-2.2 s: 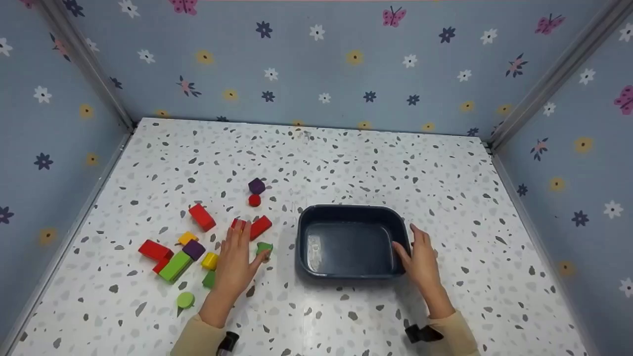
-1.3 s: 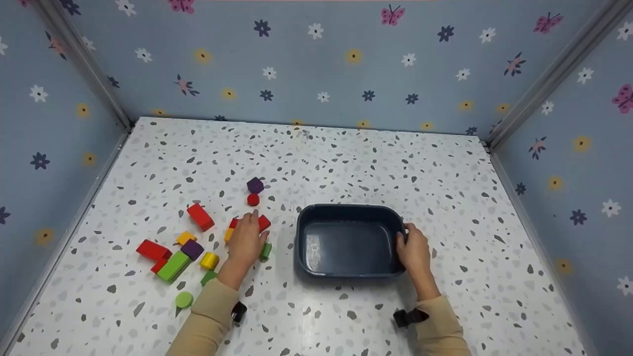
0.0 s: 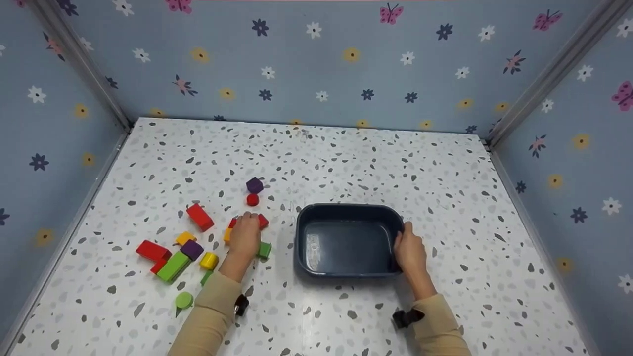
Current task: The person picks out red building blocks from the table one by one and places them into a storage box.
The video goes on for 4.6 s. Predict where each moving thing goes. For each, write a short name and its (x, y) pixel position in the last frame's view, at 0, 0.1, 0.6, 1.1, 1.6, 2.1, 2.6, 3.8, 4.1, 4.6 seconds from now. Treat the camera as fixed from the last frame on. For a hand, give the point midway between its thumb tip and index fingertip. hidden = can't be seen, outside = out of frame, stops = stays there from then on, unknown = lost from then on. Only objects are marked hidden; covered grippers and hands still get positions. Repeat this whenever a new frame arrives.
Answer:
red rectangular block: (260, 223) (260, 222) (264, 223) (293, 230) (328, 245) (331, 258) (331, 260) (328, 265) (328, 265) (322, 264)
left hand: (251, 220) (251, 220) (258, 221) (286, 226) (321, 239) (322, 252) (319, 254) (318, 253) (317, 254) (319, 237)

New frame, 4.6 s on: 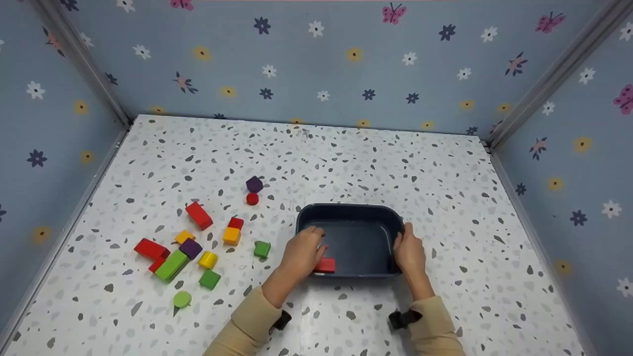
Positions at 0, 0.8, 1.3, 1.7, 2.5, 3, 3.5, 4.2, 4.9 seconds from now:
red cylinder block: (252, 199) (252, 199) hidden hidden (255, 197) (255, 198) (255, 200) (272, 195) (310, 211)
left hand: (319, 237) (279, 202) (261, 194) (253, 190) (247, 192) (246, 192) (249, 194) (268, 189) (305, 207)

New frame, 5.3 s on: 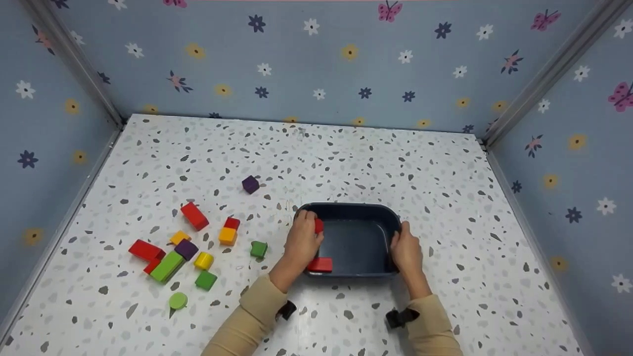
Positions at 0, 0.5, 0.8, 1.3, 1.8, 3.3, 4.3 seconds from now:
red cylinder block: (318, 226) (326, 239) stops
left hand: (312, 221) (317, 234) (318, 240) (318, 241) (318, 235) (259, 215) (225, 214)

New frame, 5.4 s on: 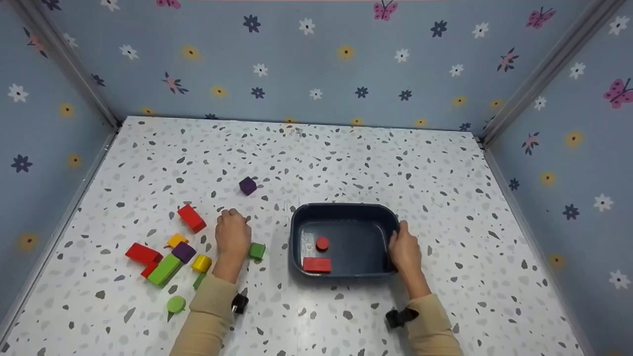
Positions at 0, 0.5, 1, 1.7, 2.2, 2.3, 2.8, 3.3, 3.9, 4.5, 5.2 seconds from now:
red cube block: hidden (260, 219) (289, 226) (336, 246) (342, 254) (343, 254) (342, 257) stops
left hand: (233, 215) (254, 214) (284, 220) (332, 239) (338, 248) (338, 249) (333, 252) (331, 253) (333, 250) (318, 225) (262, 210)

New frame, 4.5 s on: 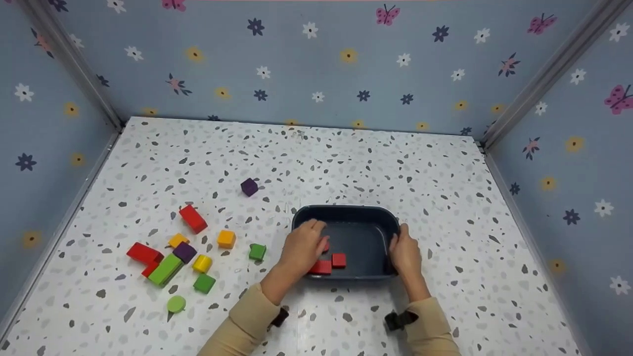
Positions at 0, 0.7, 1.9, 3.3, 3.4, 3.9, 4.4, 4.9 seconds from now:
red rectangular block: (193, 220) (193, 220) hidden (195, 203) (199, 202) (220, 199) (253, 200) (291, 206)
left hand: (319, 227) (263, 211) (193, 201) (191, 207) (195, 205) (214, 198) (246, 196) (284, 202)

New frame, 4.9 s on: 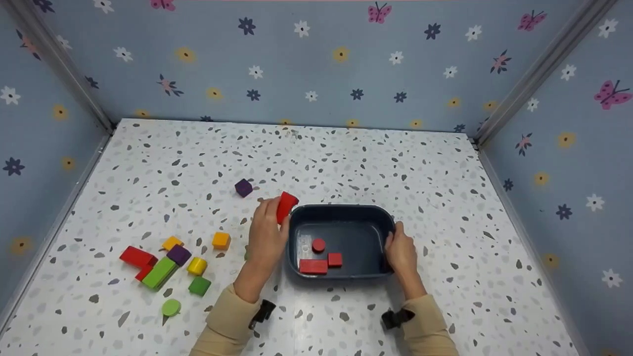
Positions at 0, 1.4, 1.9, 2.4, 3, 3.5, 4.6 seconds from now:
red rectangular block: (285, 207) (311, 223) (315, 226) (309, 229) stops
left hand: (278, 203) (302, 223) (302, 222) (302, 221) (291, 217) (250, 219) (154, 231)

